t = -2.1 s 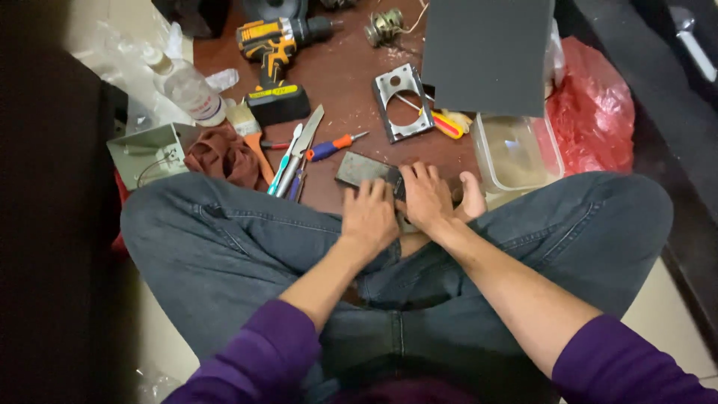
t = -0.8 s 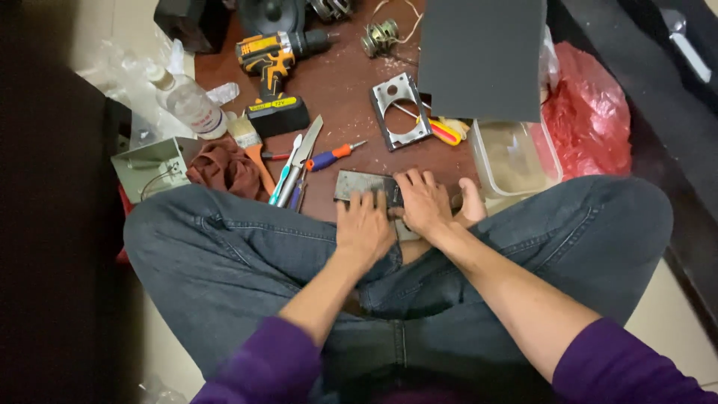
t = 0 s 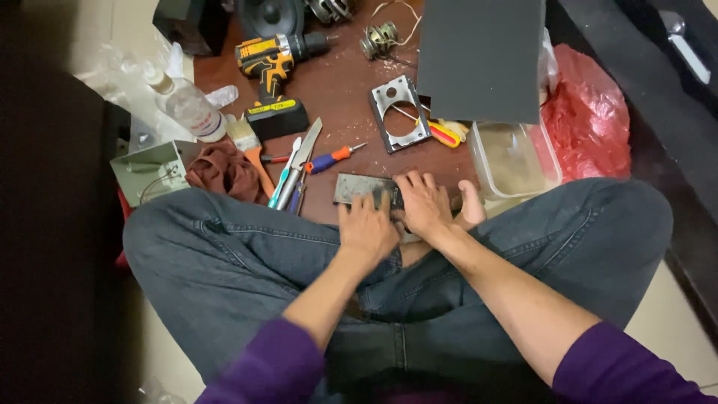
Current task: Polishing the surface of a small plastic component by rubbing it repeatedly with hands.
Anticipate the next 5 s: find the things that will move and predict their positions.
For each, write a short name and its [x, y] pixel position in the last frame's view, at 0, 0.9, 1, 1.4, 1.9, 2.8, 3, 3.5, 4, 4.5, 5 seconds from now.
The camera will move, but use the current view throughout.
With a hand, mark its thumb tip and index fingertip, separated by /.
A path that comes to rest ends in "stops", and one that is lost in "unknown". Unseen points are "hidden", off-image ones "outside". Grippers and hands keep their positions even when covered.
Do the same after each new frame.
small dark sandpaper piece: [379, 196] [383, 200] [379, 184] [372, 191] [348, 193] [361, 195] [343, 185] [379, 190] [367, 182] hidden hidden
left hand: [385, 223]/[386, 192] [388, 225]/[388, 199] [390, 207]/[382, 181] [375, 219]/[375, 190] [355, 214]/[351, 189] [378, 218]/[359, 191] [351, 207]/[344, 185] [391, 213]/[382, 189] [376, 204]/[371, 176] [367, 198]/[368, 184] [382, 202]/[382, 182]

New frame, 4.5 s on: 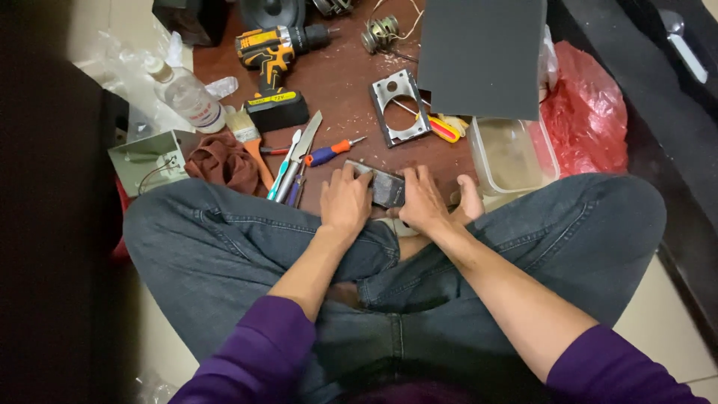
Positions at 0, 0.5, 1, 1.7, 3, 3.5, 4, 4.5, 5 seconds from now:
left hand: [367, 191]/[368, 177] [382, 195]/[382, 175] [371, 181]/[376, 169] [375, 189]/[382, 183] [386, 198]/[387, 192] [371, 191]/[377, 187] [367, 196]/[374, 176] [369, 187]/[372, 189] [374, 185]/[372, 196]
right hand: [387, 212]/[403, 175] [390, 208]/[392, 174] [397, 194]/[404, 188] [397, 197]/[412, 192] [397, 199]/[412, 195] [394, 202]/[409, 194] stops

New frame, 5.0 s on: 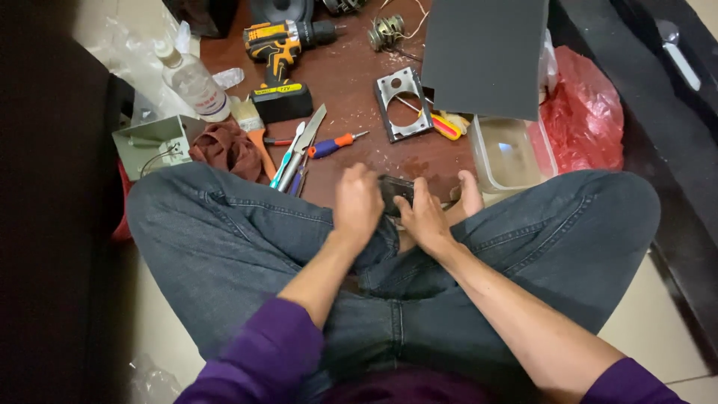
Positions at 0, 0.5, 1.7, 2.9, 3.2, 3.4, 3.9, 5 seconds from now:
left hand: [379, 182]/[377, 192] [371, 176]/[374, 187] [380, 181]/[381, 180] [366, 182]/[368, 183] [364, 179]/[362, 181] [386, 186]/[386, 187] [367, 178]/[363, 180] [360, 173]/[358, 169]
right hand: [398, 201]/[414, 188] [396, 201]/[411, 193] [396, 201]/[410, 190] [396, 203]/[409, 195] [396, 201]/[410, 191] [396, 203]/[410, 193] [400, 193]/[414, 188] [395, 191]/[410, 174]

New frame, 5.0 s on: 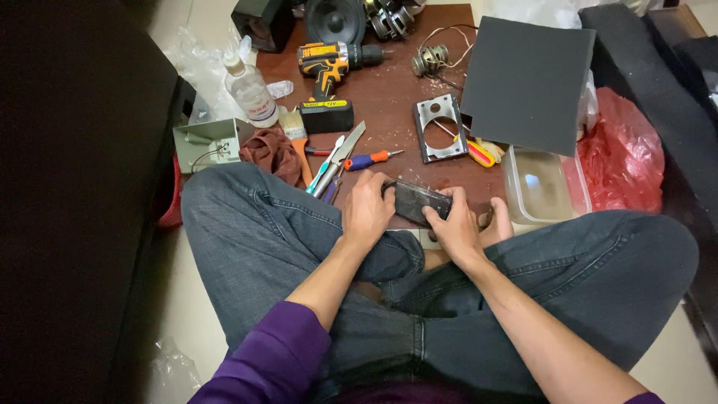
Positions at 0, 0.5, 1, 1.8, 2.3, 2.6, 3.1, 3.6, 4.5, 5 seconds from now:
left hand: [392, 191]/[389, 186] [388, 193]/[389, 187] [388, 192]/[389, 187] [385, 187]/[390, 183] [397, 183]/[395, 192] [390, 190]/[391, 194] [398, 194]/[401, 197] [409, 199]/[414, 199] [385, 191]/[390, 193] [390, 193]/[396, 195]

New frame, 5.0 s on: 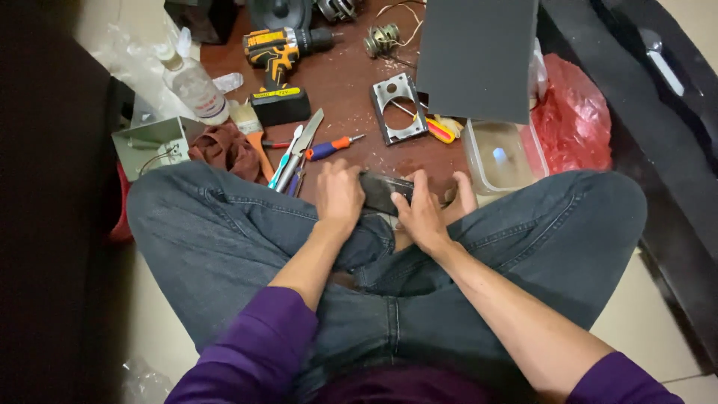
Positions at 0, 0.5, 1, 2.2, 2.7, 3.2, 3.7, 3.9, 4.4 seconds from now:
left hand: [353, 177]/[361, 179] [359, 178]/[366, 178] [360, 177]/[363, 179] [372, 182]/[382, 178] [373, 185]/[378, 182] [369, 175]/[373, 180] [352, 166]/[354, 163] [360, 169]/[363, 169] [359, 171]/[364, 169]

